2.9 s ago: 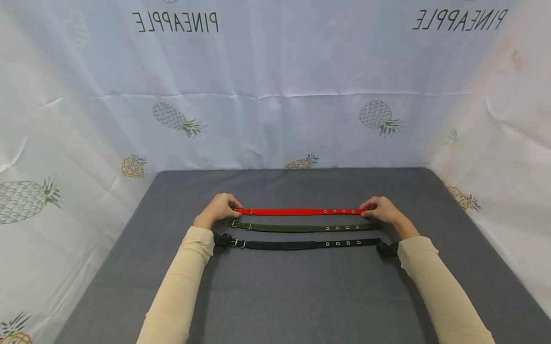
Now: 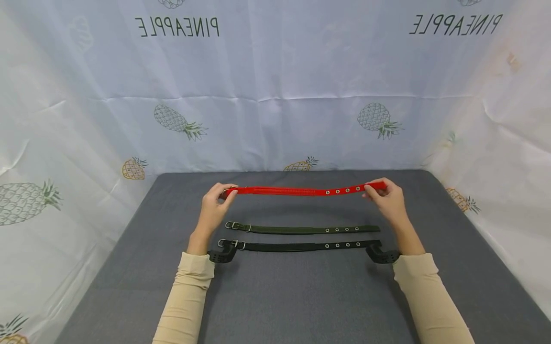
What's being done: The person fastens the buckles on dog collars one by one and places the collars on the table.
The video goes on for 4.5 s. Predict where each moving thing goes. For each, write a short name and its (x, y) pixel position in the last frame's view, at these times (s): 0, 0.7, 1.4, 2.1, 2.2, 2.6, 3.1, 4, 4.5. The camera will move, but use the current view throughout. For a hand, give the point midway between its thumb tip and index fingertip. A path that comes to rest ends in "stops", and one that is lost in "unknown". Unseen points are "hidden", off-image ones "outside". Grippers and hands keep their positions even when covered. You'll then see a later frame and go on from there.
red dog collar: (301, 192) (300, 201) (299, 208) (298, 217) (298, 218) (296, 228) (296, 223) (297, 223) (297, 228)
left hand: (236, 191) (248, 190) (262, 195) (276, 199) (277, 200) (278, 202) (284, 205) (291, 216) (295, 214)
right hand: (368, 187) (354, 191) (335, 192) (313, 197) (312, 198) (306, 204) (298, 207) (293, 213) (289, 208)

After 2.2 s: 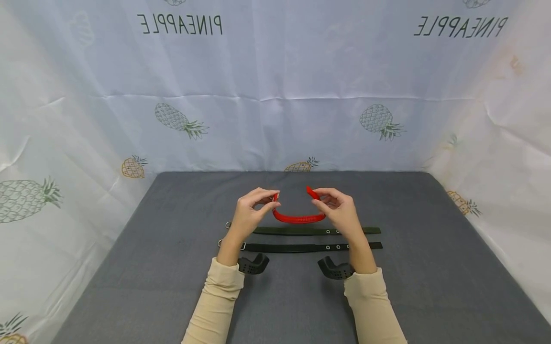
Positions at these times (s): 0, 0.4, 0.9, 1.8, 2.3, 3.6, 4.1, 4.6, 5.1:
left hand: (279, 201) (280, 202) (286, 206) (293, 217) (298, 216) (294, 206) (295, 205) (295, 205) (292, 202)
right hand: (314, 199) (308, 205) (301, 208) (295, 214) (291, 209) (295, 207) stops

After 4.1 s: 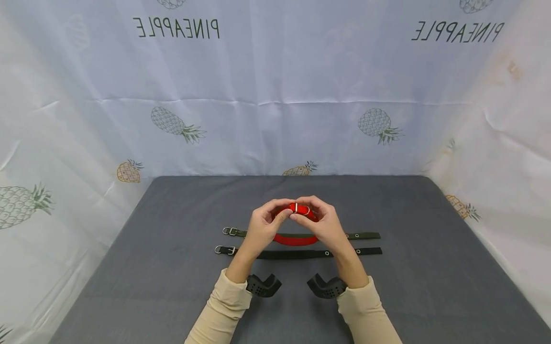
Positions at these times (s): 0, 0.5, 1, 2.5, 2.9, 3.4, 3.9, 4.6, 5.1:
left hand: (294, 210) (294, 210) (290, 207) (276, 199) (291, 211) (293, 212) stops

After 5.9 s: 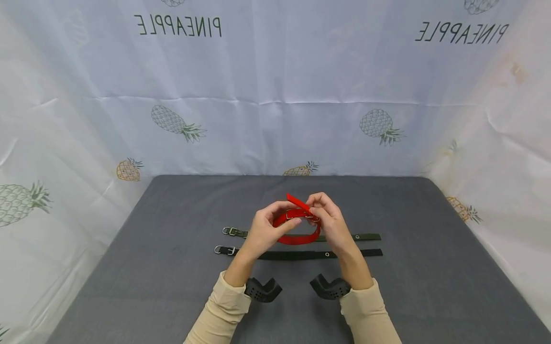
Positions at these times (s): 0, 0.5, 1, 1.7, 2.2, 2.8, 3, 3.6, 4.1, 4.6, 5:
right hand: (310, 208) (315, 205) (310, 204) (314, 214) (311, 218) (308, 220) (307, 220) (307, 214) (308, 218) stops

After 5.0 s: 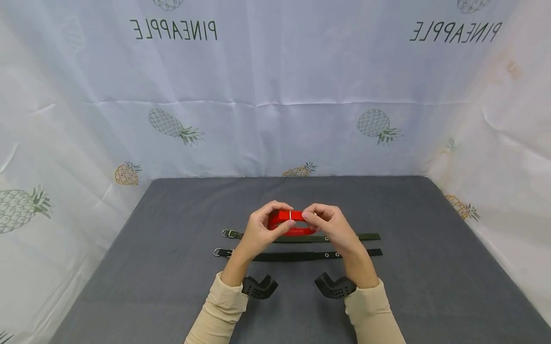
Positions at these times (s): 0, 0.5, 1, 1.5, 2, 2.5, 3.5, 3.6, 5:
red dog collar: (292, 223) (291, 221) (293, 219) (298, 218) (310, 211) (327, 199) (351, 203) (351, 203) (351, 208)
left hand: (293, 218) (284, 211) (284, 210) (278, 212) (254, 217) (243, 225) (232, 230) stops
right hand: (304, 219) (310, 217) (313, 222) (317, 223) (328, 220) (341, 213) (359, 215) (359, 215) (355, 225)

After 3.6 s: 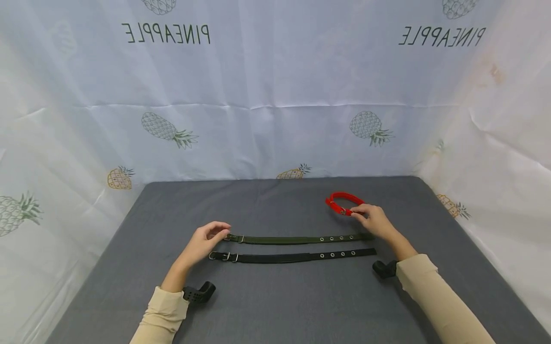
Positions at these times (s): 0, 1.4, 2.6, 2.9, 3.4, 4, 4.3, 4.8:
olive green dog collar: (296, 241) (296, 241) (296, 241) (296, 241) (296, 240) (295, 237) (294, 234) (293, 225)
left hand: (227, 233) (225, 231) (219, 236) (224, 239) (228, 240) (227, 239) (225, 234) (220, 222)
right hand: (353, 216) (350, 226) (363, 239) (362, 240) (360, 242) (360, 240) (360, 234) (366, 221)

